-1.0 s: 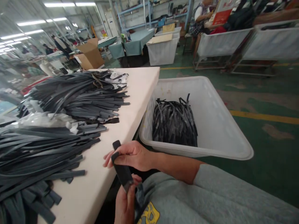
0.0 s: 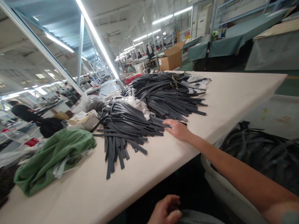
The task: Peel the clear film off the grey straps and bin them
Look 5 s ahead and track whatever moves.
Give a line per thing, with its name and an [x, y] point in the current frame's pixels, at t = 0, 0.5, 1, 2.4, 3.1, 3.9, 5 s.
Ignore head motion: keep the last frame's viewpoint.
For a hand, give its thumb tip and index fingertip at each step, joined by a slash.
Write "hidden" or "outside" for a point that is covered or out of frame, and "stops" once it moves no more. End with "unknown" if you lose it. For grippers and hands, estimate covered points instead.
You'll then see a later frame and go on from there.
clear film sleeve: hidden hidden [146, 132] [98, 163] [94, 175] [55, 164] [65, 171]
right hand: [166, 127]/[162, 123] [144, 118]/[147, 118] [152, 144]/[153, 148] [90, 142]/[88, 143] [95, 175]/[98, 172] [113, 144]/[112, 142] [148, 192]/[153, 199]

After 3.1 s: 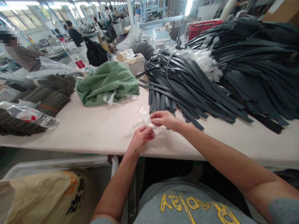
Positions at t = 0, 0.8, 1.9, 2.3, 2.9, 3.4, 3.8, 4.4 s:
grey strap: hidden hidden [192, 151] [209, 173] [197, 140] [178, 140] [176, 133] [198, 135]
clear film sleeve: [149, 122] [117, 93] [124, 104] [159, 109] [149, 122] [148, 122] [149, 114] [177, 111]
left hand: [152, 127]/[151, 131] [109, 100]/[111, 98] [150, 107]/[151, 107] [164, 110]/[166, 111] [168, 123]/[169, 125] [170, 131]/[169, 133] [179, 136]/[180, 135] [205, 142]/[203, 141]
right hand: [149, 122]/[150, 121] [169, 103]/[166, 101] [217, 172]/[217, 178] [234, 211]/[225, 201] [204, 150]/[199, 157] [185, 148]/[182, 154] [192, 145]/[184, 130] [221, 156]/[211, 136]

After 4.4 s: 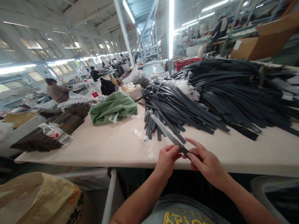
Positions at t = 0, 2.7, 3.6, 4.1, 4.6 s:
grey strap: [175, 140] [186, 176] outside hidden hidden
clear film sleeve: [158, 123] [186, 176] outside hidden hidden
left hand: [178, 144]/[180, 145] [178, 118]/[180, 116] outside [197, 187]/[195, 186] [151, 169]/[155, 174]
right hand: [189, 155]/[186, 141] [236, 200]/[225, 203] outside unknown

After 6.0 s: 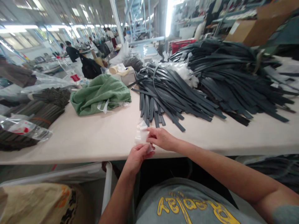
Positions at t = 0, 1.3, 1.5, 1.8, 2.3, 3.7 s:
grey strap: hidden [188, 158] [200, 167] [186, 162] [188, 148] [181, 154]
clear film sleeve: [143, 136] [125, 129] [127, 129] [137, 130] [135, 130] [140, 129]
left hand: [148, 142]/[150, 144] [152, 124]/[154, 123] [157, 129]/[158, 129] [172, 138]/[172, 140] [161, 133]/[165, 133] [174, 148]/[175, 148]
right hand: [148, 139]/[142, 132] [219, 182]/[215, 184] [234, 198]/[227, 195] [192, 174]/[187, 172] [203, 162]/[201, 170] [205, 168]/[193, 151]

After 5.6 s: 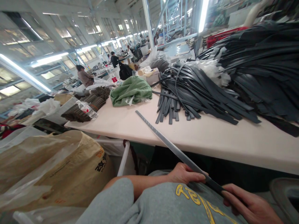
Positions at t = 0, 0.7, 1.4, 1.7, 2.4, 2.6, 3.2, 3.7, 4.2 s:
grey strap: [180, 154] [184, 148] [183, 157] [176, 157] [237, 179] [281, 186] hidden hidden hidden
clear film sleeve: [166, 141] [176, 141] [178, 152] [176, 157] [233, 182] [273, 191] hidden hidden hidden
left hand: [206, 178]/[206, 174] [182, 144]/[183, 145] [168, 133]/[172, 134] [141, 110]/[143, 107] [245, 163]/[245, 165] [258, 192]/[260, 196] [230, 191]/[226, 183] [200, 184]/[198, 179] [192, 174]/[195, 171]
right hand: [224, 194]/[224, 202] [224, 186]/[216, 175] [225, 177]/[215, 181] [248, 186]/[232, 184] [269, 153]/[247, 145] outside/[289, 171] unknown

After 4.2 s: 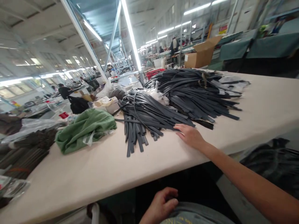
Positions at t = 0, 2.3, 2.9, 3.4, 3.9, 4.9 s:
grey strap: hidden [208, 124] [208, 124] [208, 124] [208, 124] [199, 154]
clear film sleeve: hidden hidden hidden hidden [168, 110] [178, 124]
right hand: [178, 133]/[174, 130] [208, 128]/[203, 130] [209, 130]/[206, 134] [210, 130]/[206, 134] [209, 130]/[206, 134] [210, 168]/[201, 169]

